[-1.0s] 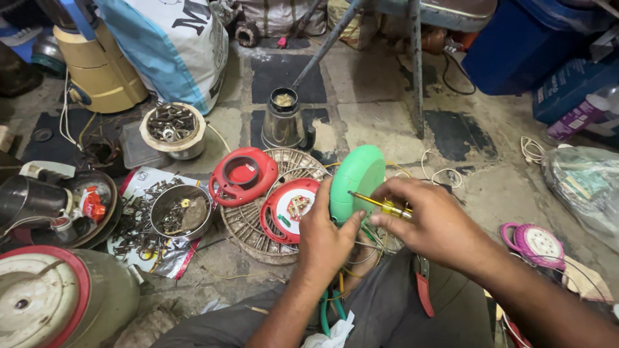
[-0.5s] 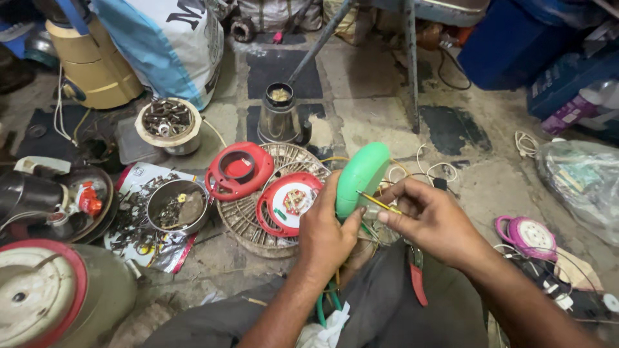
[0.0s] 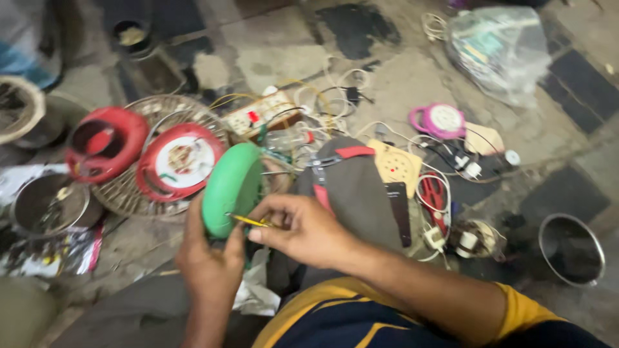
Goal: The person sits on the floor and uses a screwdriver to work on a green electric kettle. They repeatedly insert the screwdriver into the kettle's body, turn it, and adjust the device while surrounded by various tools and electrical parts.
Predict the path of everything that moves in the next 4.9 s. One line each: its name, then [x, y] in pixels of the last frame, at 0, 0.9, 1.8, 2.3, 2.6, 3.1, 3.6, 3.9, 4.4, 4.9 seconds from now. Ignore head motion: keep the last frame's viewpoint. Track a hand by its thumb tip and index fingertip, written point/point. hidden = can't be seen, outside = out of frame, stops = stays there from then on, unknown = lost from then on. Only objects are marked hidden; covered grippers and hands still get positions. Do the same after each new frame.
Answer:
green round plastic cord reel with handle: [232, 189] [241, 183] [226, 181] [223, 171] [194, 175] [188, 172] [194, 175] [194, 179] [182, 184] [191, 182]
yellow screwdriver: [255, 222] [264, 216] [243, 229] [268, 240] [291, 309] stops
left hand: [239, 224]/[204, 193] [244, 218]/[210, 184] [231, 219]/[190, 186] [233, 212]/[189, 180] [202, 209]/[168, 186] [202, 206]/[174, 185] [206, 211]/[184, 196] [207, 217]/[183, 193] [187, 228]/[177, 194] [187, 220]/[175, 192]
right hand: [253, 235]/[250, 226] [266, 213]/[263, 223] [264, 218]/[261, 206] [275, 195]/[268, 217] [353, 245]/[351, 222] [400, 236]/[411, 232] [393, 249]/[403, 228] [399, 235]/[402, 229] [399, 233]/[401, 230] [403, 215]/[404, 211]

